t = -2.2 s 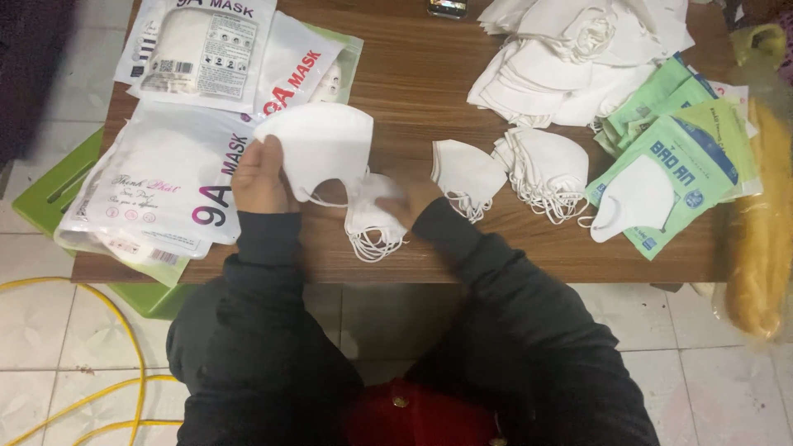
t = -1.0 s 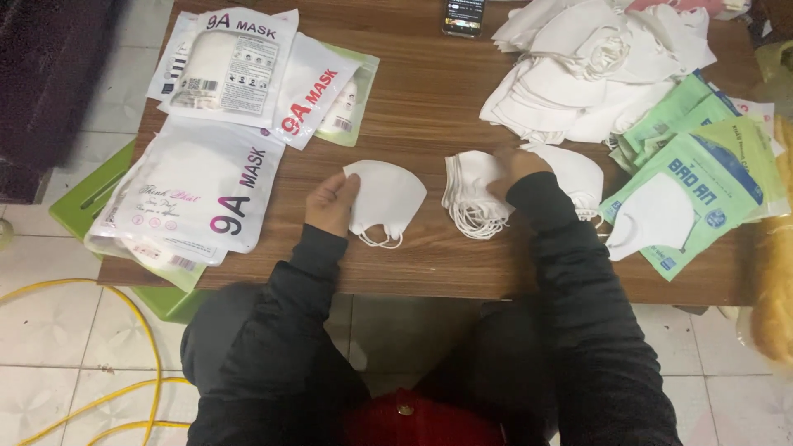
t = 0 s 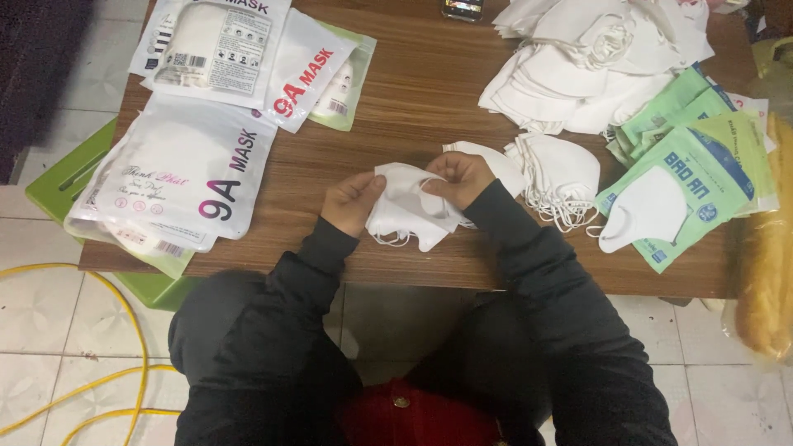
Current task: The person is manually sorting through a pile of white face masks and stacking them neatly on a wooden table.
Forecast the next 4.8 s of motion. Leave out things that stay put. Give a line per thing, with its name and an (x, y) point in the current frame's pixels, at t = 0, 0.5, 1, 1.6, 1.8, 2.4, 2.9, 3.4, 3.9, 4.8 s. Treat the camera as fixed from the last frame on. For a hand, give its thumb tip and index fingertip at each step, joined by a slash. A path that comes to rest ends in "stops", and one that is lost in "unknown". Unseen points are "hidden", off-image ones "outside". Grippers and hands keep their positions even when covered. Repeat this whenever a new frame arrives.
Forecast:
white face mask: hidden hidden (471, 175) (444, 189) (416, 204) hidden hidden hidden hidden hidden
white face mask: hidden hidden hidden hidden hidden hidden hidden hidden (470, 173) (420, 210)
left hand: (383, 176)/(388, 174) (378, 173)/(380, 168) (362, 167)/(367, 162) (365, 168)/(369, 163) (379, 172)/(382, 169) (385, 180)/(387, 175) (381, 179)/(384, 174) (383, 179)/(385, 174) (381, 178)/(384, 173) (394, 184)/(395, 179)
right hand: (425, 185)/(426, 175) (407, 200)/(414, 154) (479, 176)/(497, 149) (448, 166)/(455, 155) (421, 182)/(426, 172) (430, 164)/(435, 154) (476, 174)/(491, 155) (491, 168)/(495, 156) (494, 160)/(496, 160) (423, 190)/(425, 182)

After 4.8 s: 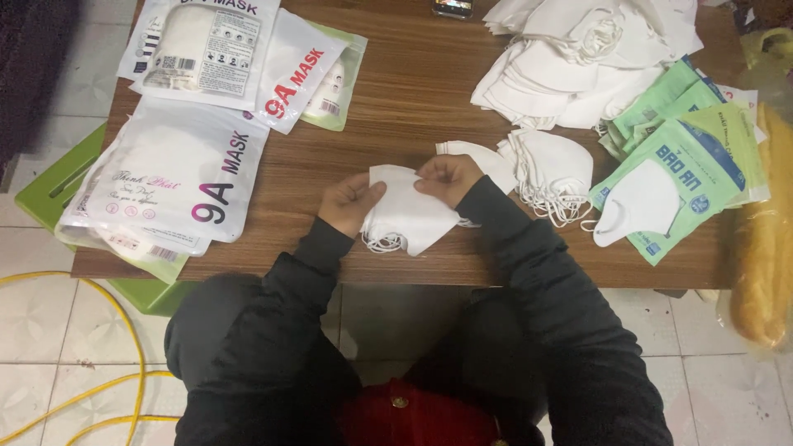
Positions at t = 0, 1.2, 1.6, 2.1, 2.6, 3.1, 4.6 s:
stack of white face masks: (394, 208) (397, 198) (396, 198) (389, 198) (390, 203) (396, 201) (376, 190)
white face mask: hidden hidden (464, 171) (467, 171) (416, 208) hidden hidden
white face mask: hidden hidden hidden hidden hidden (462, 170) (432, 191)
left hand: (387, 183)/(388, 177) (380, 186)/(386, 170) (378, 186)/(383, 170) (376, 182)/(380, 170) (392, 182)/(385, 179) (375, 181)/(377, 180) (367, 175)/(363, 173)
right hand: (417, 188)/(418, 180) (471, 170)/(482, 143) (471, 169)/(483, 149) (473, 152)/(477, 140) (414, 190)/(416, 180) (460, 170)/(476, 141) (445, 167)/(445, 151)

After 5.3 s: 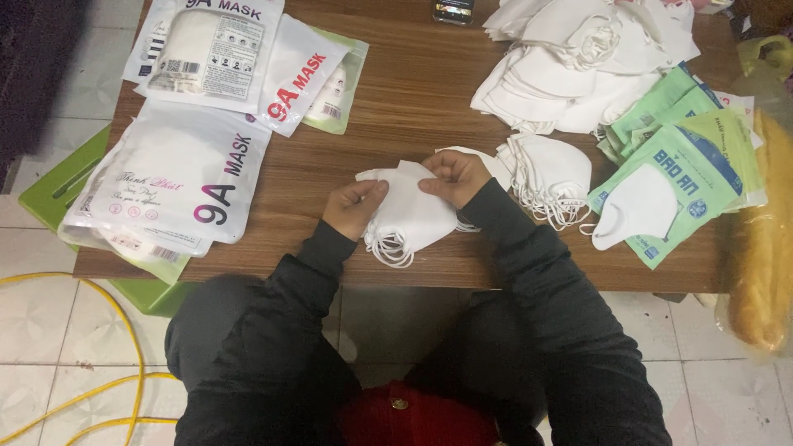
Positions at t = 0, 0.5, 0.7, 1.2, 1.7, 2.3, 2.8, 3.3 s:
white face mask: (415, 207) (434, 195) (418, 210) hidden hidden hidden hidden hidden
white face mask: hidden hidden hidden hidden (463, 175) (469, 173) (420, 207) hidden
left hand: (390, 184)/(394, 188) (369, 176)/(370, 177) (381, 182)/(386, 184) (384, 186)/(385, 186) (374, 178)/(378, 179) (368, 183)/(386, 179) (381, 176)/(383, 173) (378, 184)/(381, 184)
right hand: (421, 184)/(422, 172) (438, 165)/(440, 158) (421, 183)/(424, 175) (451, 154)/(450, 147) (466, 180)/(482, 149) (483, 148)/(484, 142) (423, 184)/(426, 171) (457, 165)/(467, 140)

